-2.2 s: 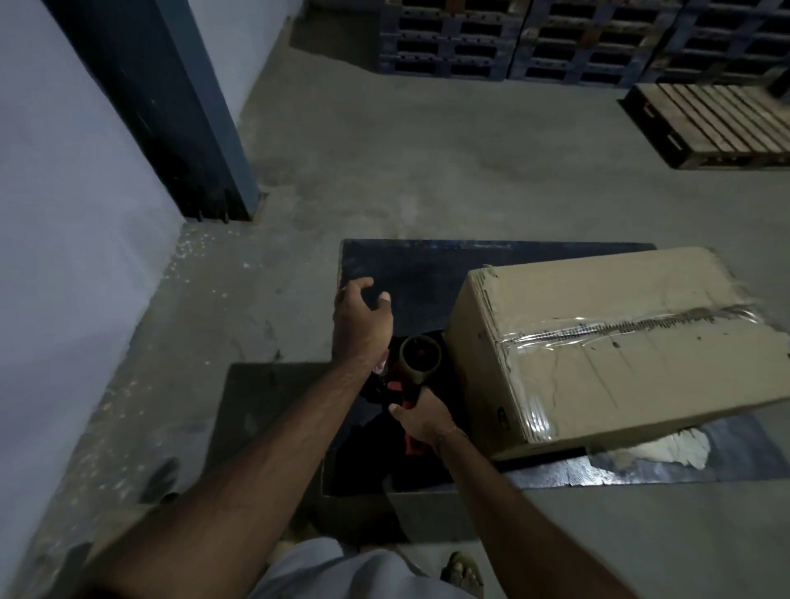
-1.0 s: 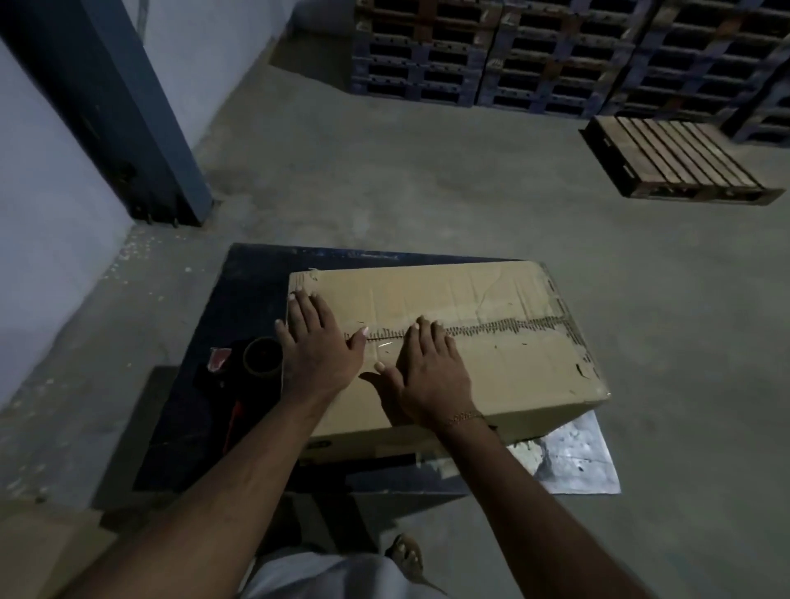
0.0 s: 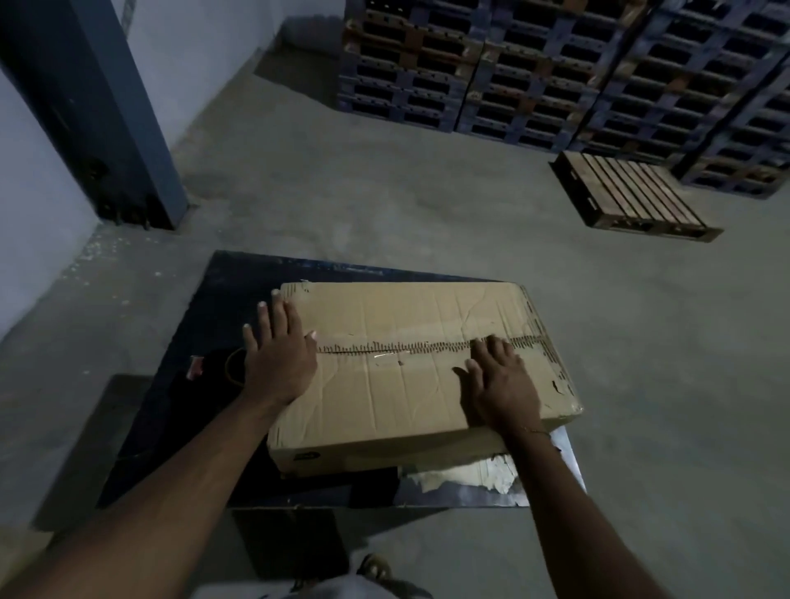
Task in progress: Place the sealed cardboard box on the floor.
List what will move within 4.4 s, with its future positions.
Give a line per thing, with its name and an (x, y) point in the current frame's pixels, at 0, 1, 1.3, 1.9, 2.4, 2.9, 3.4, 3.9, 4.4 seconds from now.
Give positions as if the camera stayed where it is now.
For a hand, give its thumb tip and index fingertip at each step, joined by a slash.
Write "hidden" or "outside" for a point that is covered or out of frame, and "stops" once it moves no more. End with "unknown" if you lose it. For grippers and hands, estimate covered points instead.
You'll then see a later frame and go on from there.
taped cardboard box: (417, 368) (417, 368) (417, 368) (421, 365) (421, 368) (420, 371) (423, 384) (583, 468) outside
left hand: (311, 334)/(285, 304) (309, 329)/(276, 310) (300, 320)/(270, 306) (299, 339)/(284, 355) (303, 340)/(290, 358) (304, 342)/(286, 352) (306, 355)/(286, 361) (453, 392)/(428, 389) (728, 555)/(680, 519)
right hand: (470, 359)/(477, 344) (522, 350)/(540, 329) (547, 345)/(552, 341) (588, 365)/(558, 396) (596, 369)/(551, 389) (585, 368)/(559, 392) (580, 395)/(563, 416) (786, 598)/outside outside

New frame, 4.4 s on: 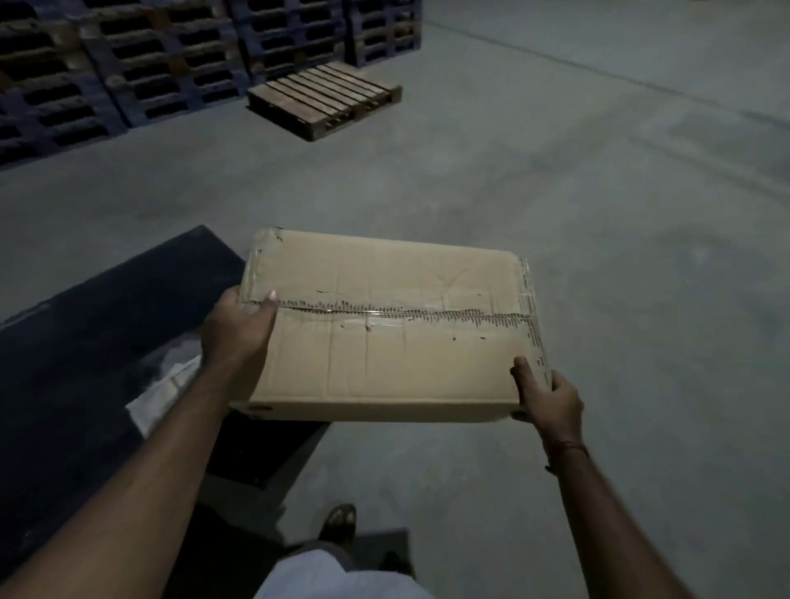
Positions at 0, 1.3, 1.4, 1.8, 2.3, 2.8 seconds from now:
taped cardboard box: (390, 325) (499, 445) (501, 450) (499, 462) (495, 470) (495, 470)
left hand: (271, 290)/(257, 293) (437, 400)/(437, 400) (448, 404)/(449, 404) (465, 418)/(462, 422) (492, 413)/(483, 416) (463, 401)/(454, 399)
right hand: (516, 360)/(523, 372) (547, 499)/(544, 515) (546, 507)/(545, 523) (521, 503)/(546, 532) (507, 468)/(517, 479) (485, 434)/(495, 430)

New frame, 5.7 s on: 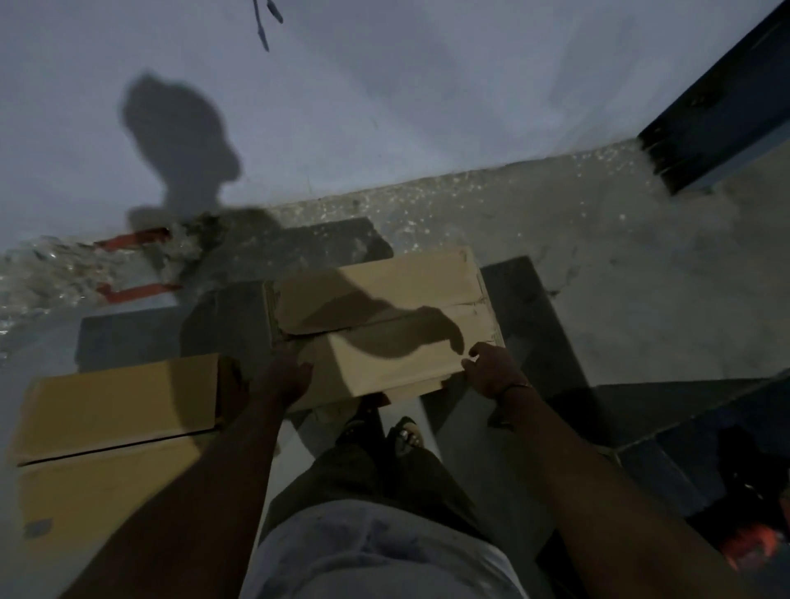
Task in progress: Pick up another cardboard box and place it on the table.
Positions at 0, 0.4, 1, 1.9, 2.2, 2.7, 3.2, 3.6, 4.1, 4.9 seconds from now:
untaped cardboard box with logo: (383, 327) (383, 329) (411, 295) outside outside outside outside outside outside outside
red tape dispenser gun: (747, 519) (747, 519) (747, 519) (747, 519) (747, 519) (747, 519) (747, 519) (747, 519) (747, 519) (783, 510)
right hand: (464, 362)/(473, 356) (469, 341)/(502, 335) (527, 295)/(549, 297) outside outside outside outside outside outside outside

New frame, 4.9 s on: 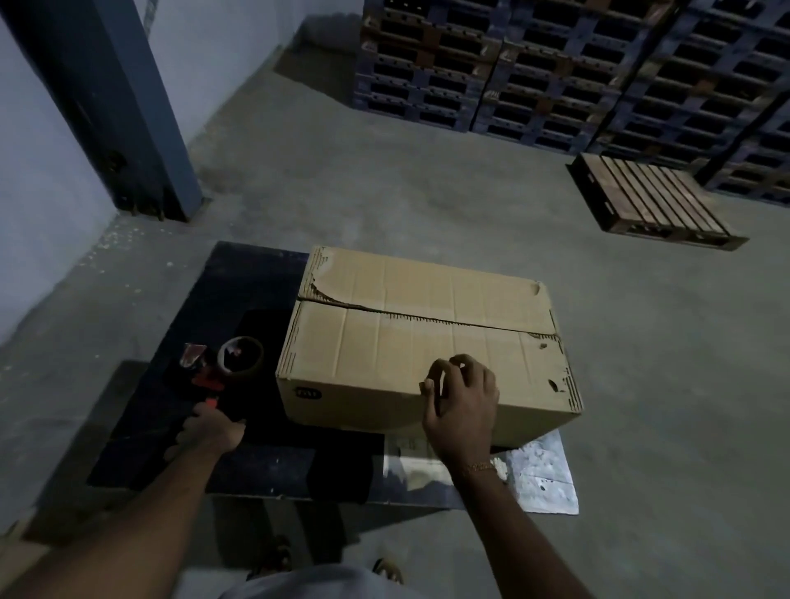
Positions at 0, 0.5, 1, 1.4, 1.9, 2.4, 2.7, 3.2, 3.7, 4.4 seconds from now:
red tape dispenser gun: (220, 377) (222, 377) (226, 366) (227, 312) (279, 250) (353, 270) (354, 273) (268, 279) (223, 334) (239, 371)
left hand: (248, 424)/(193, 415) (252, 430)/(223, 431) (246, 418)/(252, 411) (255, 356)/(257, 350) (303, 306)/(304, 307) (348, 334)/(351, 328) (346, 342)/(351, 335) (276, 335)/(277, 333) (235, 387)/(237, 383) (237, 430)/(236, 430)
right hand: (430, 383)/(439, 369) (433, 389)/(440, 372) (433, 388)/(440, 371) (431, 389)/(438, 372) (411, 369)/(417, 361) (394, 296)/(371, 314) (372, 298)/(360, 307) (348, 360)/(356, 364) (358, 380)/(359, 364) (356, 380)/(357, 365)

